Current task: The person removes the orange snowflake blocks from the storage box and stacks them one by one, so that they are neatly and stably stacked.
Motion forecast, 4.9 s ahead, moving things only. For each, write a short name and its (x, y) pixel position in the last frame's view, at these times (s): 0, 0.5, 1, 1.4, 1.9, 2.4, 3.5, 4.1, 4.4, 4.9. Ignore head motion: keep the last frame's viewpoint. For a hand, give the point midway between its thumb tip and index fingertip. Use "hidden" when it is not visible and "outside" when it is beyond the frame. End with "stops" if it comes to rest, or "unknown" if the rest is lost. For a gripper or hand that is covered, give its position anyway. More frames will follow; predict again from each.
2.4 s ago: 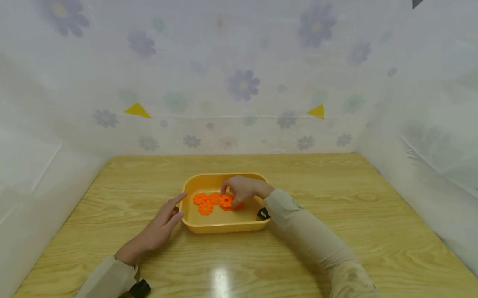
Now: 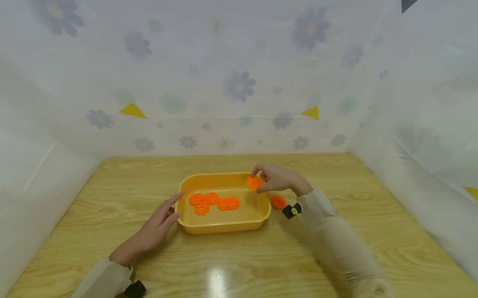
orange snowflake block: (254, 184) (261, 184) (269, 185) (275, 190) (278, 197) stops
right hand: (255, 185) (264, 186) (270, 188) (276, 191) (281, 199) (281, 201) (279, 201) (281, 197) (273, 185) (259, 179)

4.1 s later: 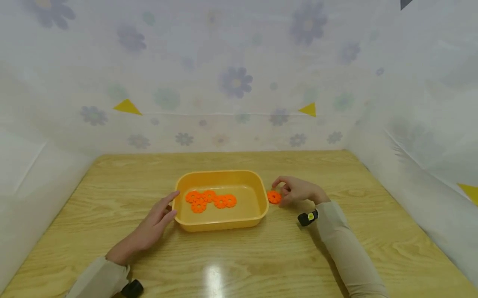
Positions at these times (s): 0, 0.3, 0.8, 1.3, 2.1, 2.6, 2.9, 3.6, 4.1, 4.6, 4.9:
right hand: (278, 195) (270, 183) (256, 177) (244, 174) (230, 180) (229, 189) (230, 196) (234, 199) (234, 198) (230, 196) (232, 194)

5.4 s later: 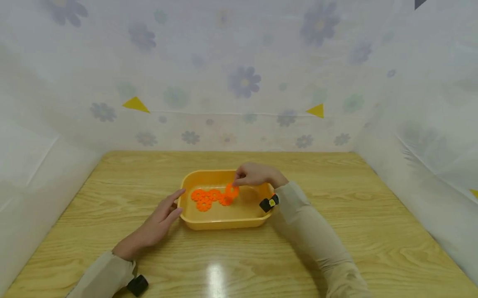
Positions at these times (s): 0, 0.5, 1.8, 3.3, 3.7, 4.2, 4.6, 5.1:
orange snowflake block: (232, 191) (239, 178) (268, 178) (279, 197) stops
right hand: (236, 187) (246, 176) (277, 178) (286, 193) (288, 194) (286, 191) (278, 182) (267, 175)

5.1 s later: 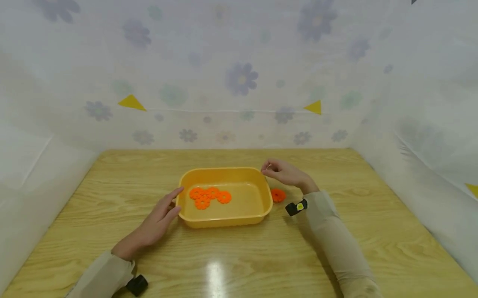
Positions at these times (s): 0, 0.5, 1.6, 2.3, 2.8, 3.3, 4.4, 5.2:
orange snowflake block: (224, 197) (224, 197) (224, 197) (224, 197) (224, 197) (224, 197) (224, 199) (225, 186)
right hand: (265, 173) (255, 177) (237, 176) (225, 182) (226, 190) (227, 194) (228, 195) (234, 186)

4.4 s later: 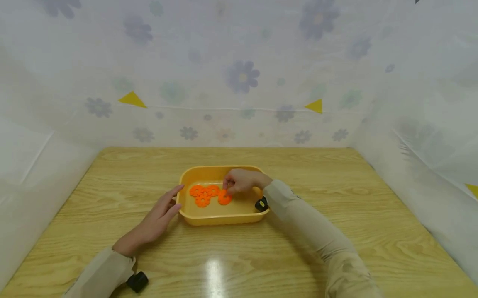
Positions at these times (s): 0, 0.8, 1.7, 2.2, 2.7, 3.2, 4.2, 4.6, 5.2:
orange snowflake block: (224, 197) (225, 185) (236, 174) (248, 173) (260, 175) (270, 176) (276, 185) (277, 190) (278, 191)
right hand: (228, 193) (234, 184) (245, 172) (257, 170) (267, 172) (276, 173) (281, 181) (280, 185) (280, 185)

